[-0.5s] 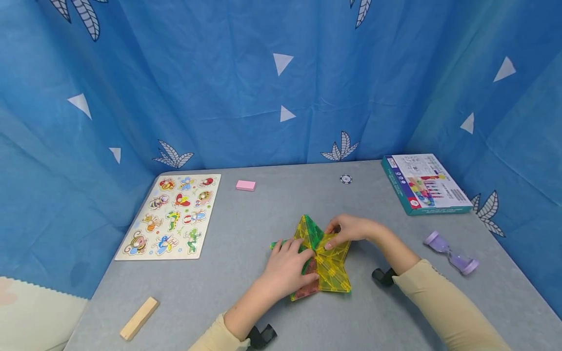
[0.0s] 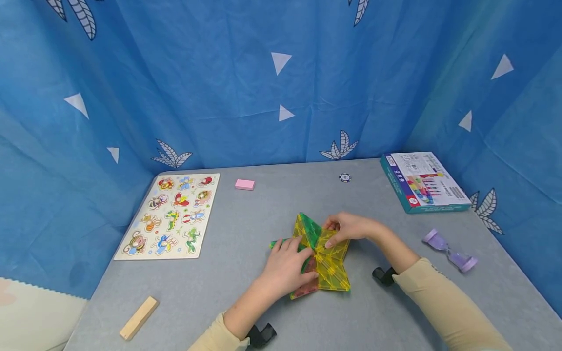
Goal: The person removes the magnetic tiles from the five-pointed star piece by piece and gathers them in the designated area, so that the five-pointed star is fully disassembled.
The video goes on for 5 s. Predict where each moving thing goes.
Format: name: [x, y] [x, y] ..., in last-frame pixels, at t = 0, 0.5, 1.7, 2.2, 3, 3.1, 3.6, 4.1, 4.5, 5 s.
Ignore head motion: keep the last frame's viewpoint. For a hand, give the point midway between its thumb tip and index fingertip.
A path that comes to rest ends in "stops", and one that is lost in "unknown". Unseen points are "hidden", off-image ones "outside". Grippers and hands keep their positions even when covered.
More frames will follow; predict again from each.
yellow triangular magnetic tile: [328, 237] [327, 235] [329, 238] [327, 233] [356, 197] stops
right hand: [325, 240] [324, 238] [331, 238] [334, 230] [360, 192] [361, 193] [361, 193] [330, 245] [334, 249] [335, 247]

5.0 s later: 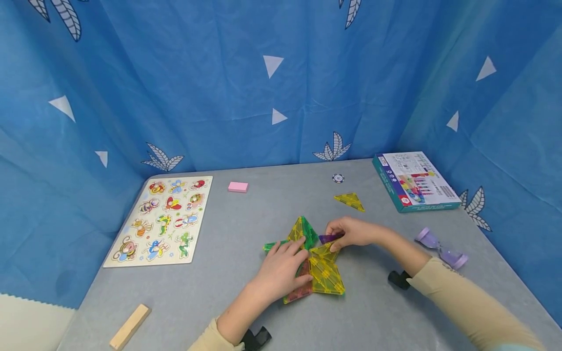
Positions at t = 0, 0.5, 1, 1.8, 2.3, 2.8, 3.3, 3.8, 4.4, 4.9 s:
purple triangular magnetic tile: [329, 238] [331, 216] [316, 224] [353, 220] [381, 239] stops
yellow triangular magnetic tile: [327, 252] [324, 228] [308, 235] [262, 209] [246, 225] stops
left hand: [310, 273] [312, 264] [302, 239] [253, 209] [239, 217] [239, 217] [257, 219] [305, 264] [310, 269] [310, 269]
right hand: [329, 248] [331, 227] [318, 232] [356, 215] [381, 231] [382, 233] [375, 226] [335, 251] [315, 272] [313, 272]

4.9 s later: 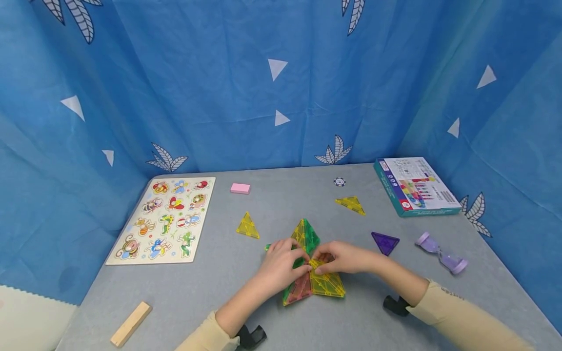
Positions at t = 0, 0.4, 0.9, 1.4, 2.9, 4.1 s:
yellow triangular magnetic tile: [330, 275] [330, 274] [331, 275] [350, 274] [335, 228] [345, 208]
green triangular magnetic tile: hidden hidden hidden [336, 273] [327, 247] [280, 193]
left hand: [310, 269] [311, 270] [309, 271] [308, 271] [307, 267] [273, 196]
right hand: [314, 273] [313, 272] [319, 271] [343, 260] [344, 213] [357, 199]

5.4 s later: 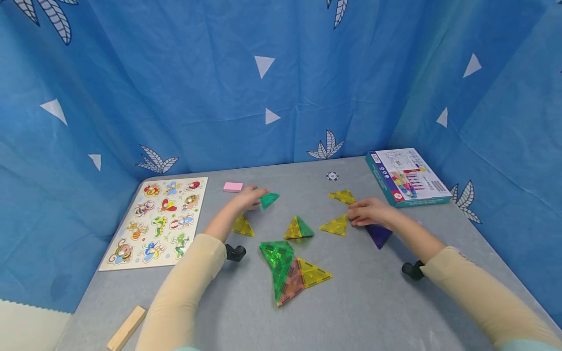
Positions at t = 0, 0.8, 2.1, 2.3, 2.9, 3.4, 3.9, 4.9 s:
yellow triangular magnetic tile: [312, 274] [312, 274] [326, 226] [321, 199] [304, 198] stops
left hand: [261, 188] [292, 258] [296, 271] [295, 270] [295, 270] [295, 271] [292, 269] [289, 269]
right hand: [350, 211] [321, 250] [324, 222] [319, 195] [303, 192] [306, 191] [305, 252] [306, 283]

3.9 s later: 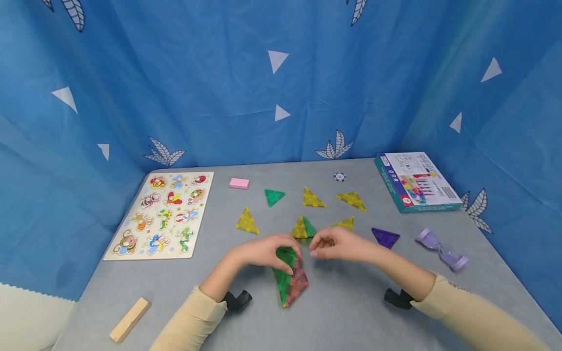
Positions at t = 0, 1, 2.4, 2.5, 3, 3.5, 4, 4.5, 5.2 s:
pink triangular magnetic tile: [298, 284] [302, 289] [408, 271] [410, 266] stops
green triangular magnetic tile: [284, 282] [284, 282] [284, 282] [284, 282] [284, 282] [288, 282] [300, 280] [308, 275] [326, 252]
yellow triangular magnetic tile: hidden [299, 285] [299, 285] [299, 285] [299, 285] [299, 292] hidden hidden [323, 278]
right hand: [311, 253] [311, 284] [419, 266] [414, 262] [335, 262] [294, 284] [303, 281] [310, 276] [331, 256]

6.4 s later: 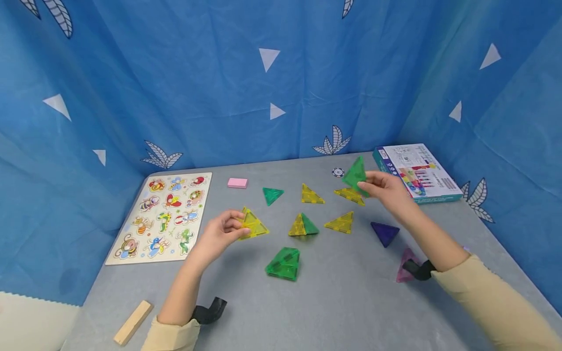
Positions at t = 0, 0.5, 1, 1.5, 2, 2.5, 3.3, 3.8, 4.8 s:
yellow triangular magnetic tile: [253, 226] [231, 253] [228, 255] [223, 256] stops
yellow triangular magnetic tile: [298, 226] [298, 226] [298, 226] [298, 226] [298, 227] [297, 224] [284, 222] [270, 216] [278, 207]
green triangular magnetic tile: [310, 225] [310, 225] [310, 225] [310, 225] [311, 227] [308, 222] [311, 223] [304, 213] [290, 227]
purple triangular magnetic tile: hidden hidden hidden hidden hidden hidden [291, 236] [282, 226] [298, 210]
left hand: [247, 228] [227, 251] [225, 247] [263, 225] [301, 235] [299, 231] [280, 229] [267, 218] [276, 213]
right hand: [359, 181] [370, 177] [372, 182] [348, 191] [305, 231] [301, 228] [318, 216] [311, 205] [302, 216]

